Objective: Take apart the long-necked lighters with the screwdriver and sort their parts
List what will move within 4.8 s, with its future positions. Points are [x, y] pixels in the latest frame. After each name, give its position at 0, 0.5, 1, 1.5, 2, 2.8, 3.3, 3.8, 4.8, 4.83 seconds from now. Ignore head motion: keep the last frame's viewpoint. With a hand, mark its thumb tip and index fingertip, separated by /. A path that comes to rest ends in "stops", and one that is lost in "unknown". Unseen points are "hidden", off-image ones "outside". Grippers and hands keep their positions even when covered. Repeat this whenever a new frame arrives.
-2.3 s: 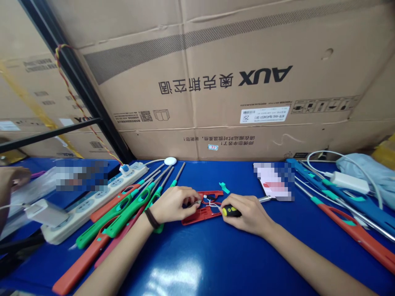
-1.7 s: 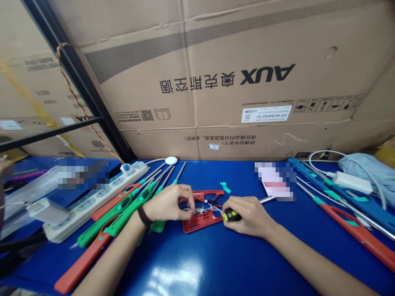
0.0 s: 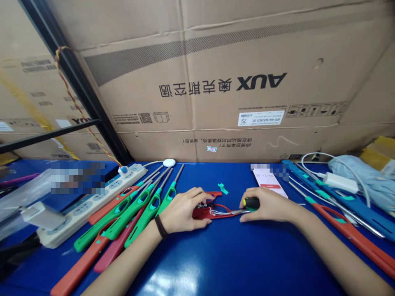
black and yellow screwdriver: [252, 203] [253, 208] [255, 211] [260, 207] [262, 207] [262, 215] [264, 222] [261, 214] hidden hidden
red lighter casing half: [210, 213] [211, 214] [210, 218] [216, 216] [216, 216] [217, 216] [221, 220] [224, 222] [221, 223] [221, 223]
metal lighter neck with wired igniter: [244, 211] [242, 218] [263, 225] [241, 209] [246, 209] [246, 219] [266, 238] [271, 236] [253, 232] [253, 232]
left hand: [210, 222]/[216, 201] [211, 223]/[213, 208] [214, 227]/[215, 213] [220, 222]/[223, 198] [211, 223]/[214, 199] [217, 222]/[221, 209] [222, 233]/[224, 223] [220, 224]/[226, 224] [226, 188]/[228, 186] [226, 186]/[228, 184]
right hand: [242, 218]/[243, 211] [246, 224]/[246, 221] [244, 227]/[246, 233] [245, 216]/[245, 216] [244, 216]/[245, 209] [245, 223]/[246, 225] [255, 241]/[255, 237] [251, 218]/[251, 212] [233, 215]/[227, 212] [233, 215]/[226, 212]

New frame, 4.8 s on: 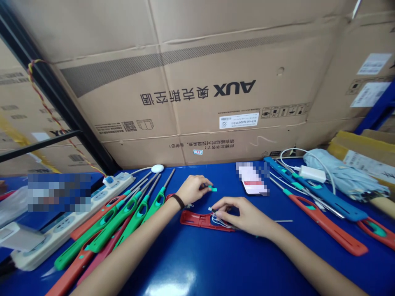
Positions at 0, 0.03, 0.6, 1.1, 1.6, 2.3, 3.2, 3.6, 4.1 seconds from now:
red lighter casing half: [204, 221] [204, 221] [204, 221] [204, 221] [204, 221] [212, 223] stops
metal lighter neck with wired igniter: [235, 228] [235, 228] [231, 229] [230, 229] [241, 231] [257, 233] [256, 234] [251, 232] [243, 232]
teal plastic trigger: [213, 189] [213, 187] [208, 208] [210, 207] [214, 212] [222, 203] [223, 218] [219, 220] [222, 221]
left hand: [212, 188]/[214, 186] [212, 187]/[214, 185] [209, 203]/[211, 204] [211, 210]/[212, 205] [214, 216]/[215, 210] [214, 220]/[217, 216] [209, 213]/[211, 213] [210, 217]/[213, 216] [210, 221]/[214, 220]
right hand: [216, 213]/[212, 212] [216, 213]/[211, 212] [216, 221]/[214, 216] [216, 224]/[219, 214] [215, 224]/[213, 202] [223, 207]/[236, 205] [222, 215]/[223, 214] [218, 216]/[221, 216] [218, 216]/[217, 215]

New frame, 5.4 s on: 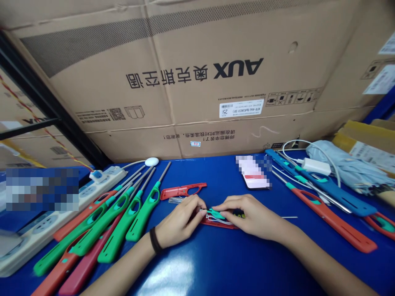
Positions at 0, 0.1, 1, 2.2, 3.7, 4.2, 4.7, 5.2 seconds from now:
red lighter casing half: [208, 220] [207, 220] [203, 218] [195, 220] [200, 222] [201, 221] [205, 219] [205, 218]
metal lighter neck with wired igniter: hidden hidden hidden [283, 229] [281, 237] [277, 232] [281, 228] [278, 226]
teal plastic trigger: [215, 215] [214, 214] [213, 218] [208, 218] stops
left hand: [204, 211]/[205, 214] [204, 209]/[205, 212] [203, 218]/[206, 220] [197, 228]/[203, 212] [200, 227]/[203, 227] [201, 226]/[204, 225] [204, 223]/[207, 223] [204, 223]/[206, 224]
right hand: [222, 213]/[209, 210] [222, 214]/[208, 211] [221, 217]/[211, 215] [218, 219]/[210, 219] [215, 223]/[213, 228] [215, 220]/[213, 223] [218, 218]/[212, 218] [219, 218]/[213, 217]

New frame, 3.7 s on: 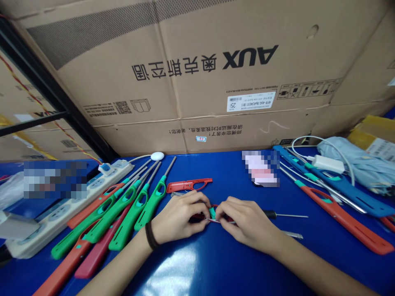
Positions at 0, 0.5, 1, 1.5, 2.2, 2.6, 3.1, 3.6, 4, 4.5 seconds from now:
metal lighter neck with wired igniter: [290, 234] [285, 229] [290, 225] [287, 223] stops
left hand: [206, 221]/[209, 221] [207, 220]/[210, 219] [210, 217]/[212, 218] [210, 217]/[211, 218] [211, 217]/[213, 216] [215, 217]/[214, 216] [215, 219]/[215, 216] [214, 220]/[213, 217] [215, 223]/[214, 217] [216, 223]/[215, 217]
right hand: [221, 218]/[219, 222] [221, 215]/[219, 217] [224, 213]/[218, 212] [226, 212]/[219, 212] [223, 210]/[220, 210] [222, 210]/[221, 210] [224, 210]/[222, 210] [222, 209]/[221, 209] [221, 208]/[221, 208] [221, 207]/[222, 206]

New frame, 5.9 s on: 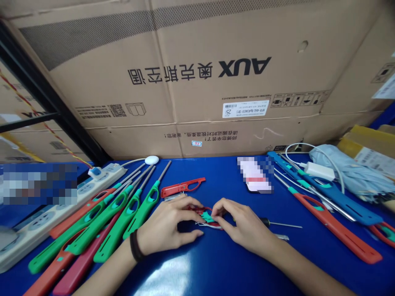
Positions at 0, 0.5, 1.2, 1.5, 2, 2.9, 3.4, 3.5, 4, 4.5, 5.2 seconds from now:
red lighter casing half: [201, 215] [201, 217] [202, 221] [196, 220] [196, 223] [194, 222] [195, 223] stops
left hand: [201, 231]/[206, 225] [198, 224]/[204, 227] [198, 227]/[204, 230] [196, 229]/[200, 220] [189, 222]/[193, 221] [188, 216]/[193, 214] [190, 214]/[197, 217] [189, 214]/[198, 216] [194, 215]/[198, 219] [197, 216]/[198, 218] [198, 218]/[200, 219]
right hand: [219, 217]/[215, 217] [216, 218]/[213, 220] [217, 223]/[212, 227] [217, 223]/[214, 228] [218, 223]/[215, 227] [223, 225]/[222, 228] stops

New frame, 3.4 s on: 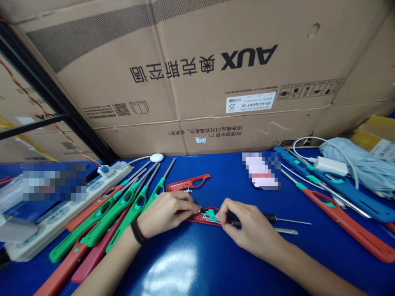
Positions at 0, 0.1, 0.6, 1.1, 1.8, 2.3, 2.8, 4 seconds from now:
red lighter casing half: [201, 219] [201, 219] [201, 219] [200, 219] [203, 221] [203, 219] [209, 212] [208, 216]
metal lighter neck with wired igniter: [281, 230] [281, 230] [283, 230] [281, 229] [285, 234] [282, 229] [281, 221] [277, 213]
left hand: [195, 210]/[202, 213] [194, 210]/[203, 212] [199, 211]/[203, 215] [202, 212]/[203, 214] [203, 214]/[205, 214] [199, 215]/[205, 217] [201, 219]/[212, 212] [202, 222]/[211, 213]

